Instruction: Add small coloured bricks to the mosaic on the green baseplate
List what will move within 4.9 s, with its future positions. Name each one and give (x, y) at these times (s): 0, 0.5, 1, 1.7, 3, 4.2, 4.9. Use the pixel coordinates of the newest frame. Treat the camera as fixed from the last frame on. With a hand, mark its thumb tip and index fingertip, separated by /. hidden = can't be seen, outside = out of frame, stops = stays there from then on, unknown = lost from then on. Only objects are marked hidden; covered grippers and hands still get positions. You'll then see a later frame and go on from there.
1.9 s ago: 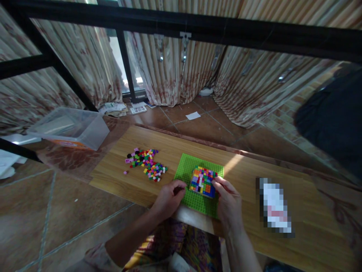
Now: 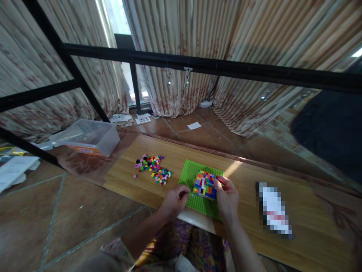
small green brick: hidden hidden hidden (166, 176) hidden (224, 193) (216, 180)
left hand: (188, 195)/(191, 195) (157, 185)/(161, 183) (153, 183)/(156, 178) (154, 183)/(158, 179) (176, 195)/(174, 200) (177, 192)/(178, 193) (174, 189)/(174, 190)
right hand: (215, 179)/(216, 176) (181, 180)/(176, 176) (166, 170)/(162, 170) (169, 172)/(166, 174) (178, 196)/(173, 199) (223, 195)/(221, 191) (217, 184)/(217, 181)

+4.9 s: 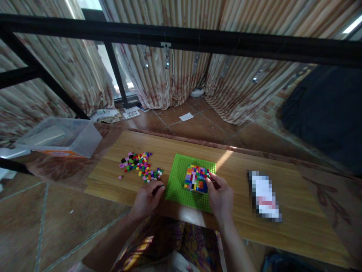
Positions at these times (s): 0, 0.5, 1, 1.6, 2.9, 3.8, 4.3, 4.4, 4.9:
left hand: (163, 188)/(165, 189) (164, 188)/(165, 189) (164, 188)/(165, 189) (172, 194)/(174, 198) (177, 203)/(179, 192) stops
right hand: (208, 179)/(208, 175) (210, 177)/(210, 173) (209, 176)/(209, 173) (197, 199)/(194, 193) (222, 202)/(220, 198) (223, 205)/(220, 199) (225, 207)/(220, 200) (225, 207)/(220, 200) (227, 204)/(223, 200)

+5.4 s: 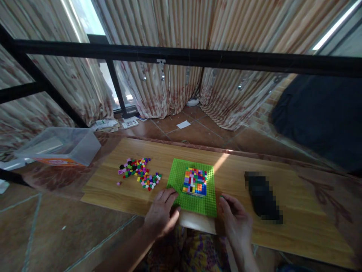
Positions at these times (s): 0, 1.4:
right hand: (222, 198)/(221, 196) (194, 183)/(190, 178)

